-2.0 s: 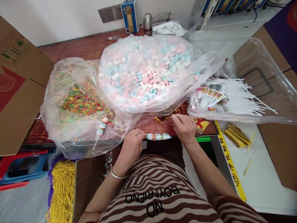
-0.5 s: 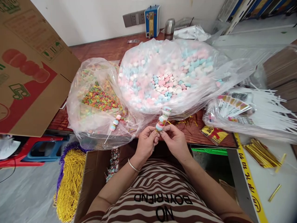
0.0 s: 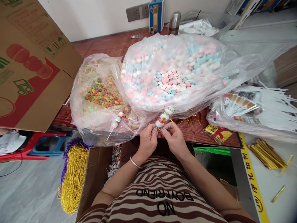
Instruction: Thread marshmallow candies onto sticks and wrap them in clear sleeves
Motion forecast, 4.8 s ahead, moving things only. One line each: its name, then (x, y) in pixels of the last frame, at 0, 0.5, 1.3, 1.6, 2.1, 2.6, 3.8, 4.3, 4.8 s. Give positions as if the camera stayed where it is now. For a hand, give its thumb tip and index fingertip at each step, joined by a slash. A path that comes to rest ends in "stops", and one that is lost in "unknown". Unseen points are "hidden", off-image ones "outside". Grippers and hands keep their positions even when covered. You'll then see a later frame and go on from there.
wrapped marshmallow skewer: (163, 120) (159, 116) (163, 131) (147, 162) (119, 168) hidden hidden hidden hidden
clear printed sleeve: hidden hidden hidden hidden hidden hidden (175, 124) (145, 132) (143, 126)
gold twist tie: (159, 129) (155, 127) (163, 143) hidden hidden hidden hidden hidden hidden
left hand: (156, 129)/(159, 130) (154, 128)/(156, 128) (161, 148)/(168, 150) (157, 153)/(150, 115) (121, 154)/(123, 136) (126, 153)/(127, 144) (194, 184)/(198, 139) (147, 128)/(144, 132) (140, 118)/(143, 126)
right hand: (160, 129)/(165, 131) (155, 128)/(156, 131) (166, 140)/(163, 145) (153, 143)/(155, 149) (118, 158)/(119, 163) (132, 156)/(131, 155) (204, 124)/(192, 123) (153, 132)/(157, 139) (159, 130)/(156, 133)

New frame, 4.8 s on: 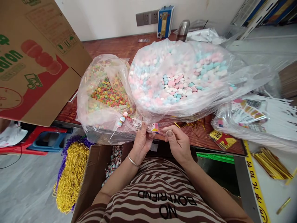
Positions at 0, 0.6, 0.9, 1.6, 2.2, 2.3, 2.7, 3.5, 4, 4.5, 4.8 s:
clear printed sleeve: (148, 127) (145, 127) (144, 127) (147, 129) (143, 130) (141, 132) (125, 133) (122, 133) (123, 131) stops
left hand: (146, 119)/(148, 126) (141, 119)/(145, 122) (140, 120)/(144, 121) (150, 126)/(145, 126) (142, 122)/(142, 132) (140, 123)/(139, 131) (125, 125)/(126, 136) (123, 125)/(125, 134) (125, 124)/(126, 132) (126, 124)/(128, 130) (126, 124)/(129, 128)
right hand: (166, 131)/(162, 134) (162, 133)/(158, 130) (158, 135)/(155, 133) (159, 132)/(152, 129) (153, 139)/(150, 131) (153, 141)/(149, 133) (133, 135)/(129, 132) (130, 131)/(131, 134) (130, 137)/(126, 130) (132, 135)/(127, 127) (132, 133)/(128, 127)

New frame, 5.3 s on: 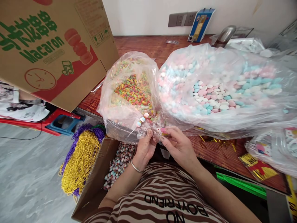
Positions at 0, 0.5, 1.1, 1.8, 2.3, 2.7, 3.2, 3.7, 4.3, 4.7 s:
marshmallow skewer: (142, 120) (142, 120) (142, 120) (142, 120) (151, 121) (165, 133) (169, 139) (166, 137) stops
clear printed sleeve: (152, 133) (155, 134) (154, 133) (108, 148) (122, 136) (132, 131) (141, 130) (146, 126) (155, 121) (158, 121)
left hand: (152, 129)/(151, 132) (158, 130)/(152, 134) (157, 130)/(153, 136) (109, 144)/(108, 150) (124, 134)/(120, 138) (134, 128)/(130, 134) (145, 131)/(141, 133) (153, 124)/(150, 123) (155, 110)/(159, 112) (162, 110)/(163, 114)
right hand: (161, 138)/(158, 134) (165, 135)/(162, 136) (161, 143)/(159, 139) (128, 136)/(128, 137) (162, 132)/(161, 132) (186, 145)/(178, 142) (199, 154)/(190, 149) (190, 153)/(186, 153) (185, 152)/(180, 157) (180, 154)/(175, 153)

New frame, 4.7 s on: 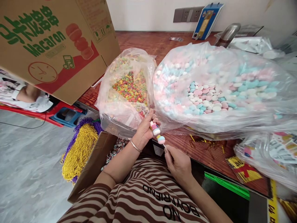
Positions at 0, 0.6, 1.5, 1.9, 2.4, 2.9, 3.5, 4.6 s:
marshmallow skewer: (157, 132) (159, 128) (160, 129) (162, 131) (162, 128) (165, 126) (162, 122) (162, 121)
clear printed sleeve: (149, 118) (152, 118) (153, 119) (154, 120) (155, 118) (162, 121) (160, 118) (161, 119)
left hand: (154, 108)/(155, 111) (158, 110)/(158, 110) (160, 111)/(156, 114) (156, 108)/(163, 112) (161, 108)/(162, 108) (169, 116)/(176, 118) (171, 119)/(175, 122) (170, 114)/(173, 118)
right hand: (166, 150)/(163, 149) (167, 143)/(162, 147) (168, 142)/(168, 141) (172, 142)/(169, 149) (172, 141)/(170, 139) (173, 139)/(169, 145) (173, 140)/(169, 146) (173, 141)/(168, 143)

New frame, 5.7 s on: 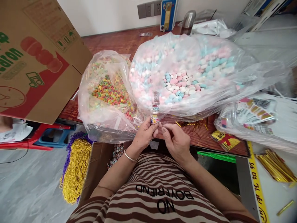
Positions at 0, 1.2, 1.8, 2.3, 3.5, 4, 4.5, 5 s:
marshmallow skewer: (155, 114) (162, 114) (158, 115) (145, 115) (143, 115) (147, 117) (141, 118) (138, 116)
clear printed sleeve: (155, 110) (163, 111) (159, 113) (142, 113) (141, 112) (145, 115) (140, 117) (137, 115)
left hand: (162, 123)/(160, 122) (162, 123)/(162, 116) (160, 122)/(159, 119) (149, 120)/(147, 109) (154, 123)/(158, 124) (154, 126)/(158, 122) (148, 132)/(153, 127) (150, 125)/(151, 125)
right hand: (163, 130)/(160, 129) (163, 125)/(162, 124) (159, 128)/(158, 131) (160, 131)/(156, 129) (153, 133)/(153, 138) (155, 129)/(154, 135) (154, 132)/(153, 138) (151, 130)/(151, 132)

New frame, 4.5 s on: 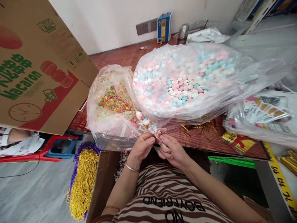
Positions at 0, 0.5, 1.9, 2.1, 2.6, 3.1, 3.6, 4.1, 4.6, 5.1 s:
marshmallow skewer: (147, 123) (144, 122) (143, 117) (151, 120) (164, 125) (178, 131) (167, 124) (158, 120) (162, 121) (161, 120)
clear printed sleeve: (146, 123) (143, 121) (142, 116) (150, 118) (165, 124) (180, 130) (167, 122) (158, 119) (162, 119) (161, 118)
gold twist tie: hidden hidden hidden hidden (174, 134) (167, 137) (165, 134) (159, 132) (160, 132) (162, 130)
left hand: (156, 137)/(160, 132) (157, 130)/(158, 130) (154, 130)/(152, 130) (159, 131)/(158, 132) (170, 146)/(173, 148) (165, 136)/(168, 136) (166, 135)/(166, 134) (158, 131)/(160, 132) (160, 133)/(161, 132) (162, 132)/(164, 133)
right hand: (161, 136)/(161, 143) (158, 135)/(158, 137) (208, 138)/(207, 138) (209, 137)/(209, 140) (182, 138)/(183, 143) (170, 141)/(168, 143) (167, 134)/(168, 137) (160, 136)/(162, 134) (159, 131)/(161, 135) (163, 130)/(165, 136)

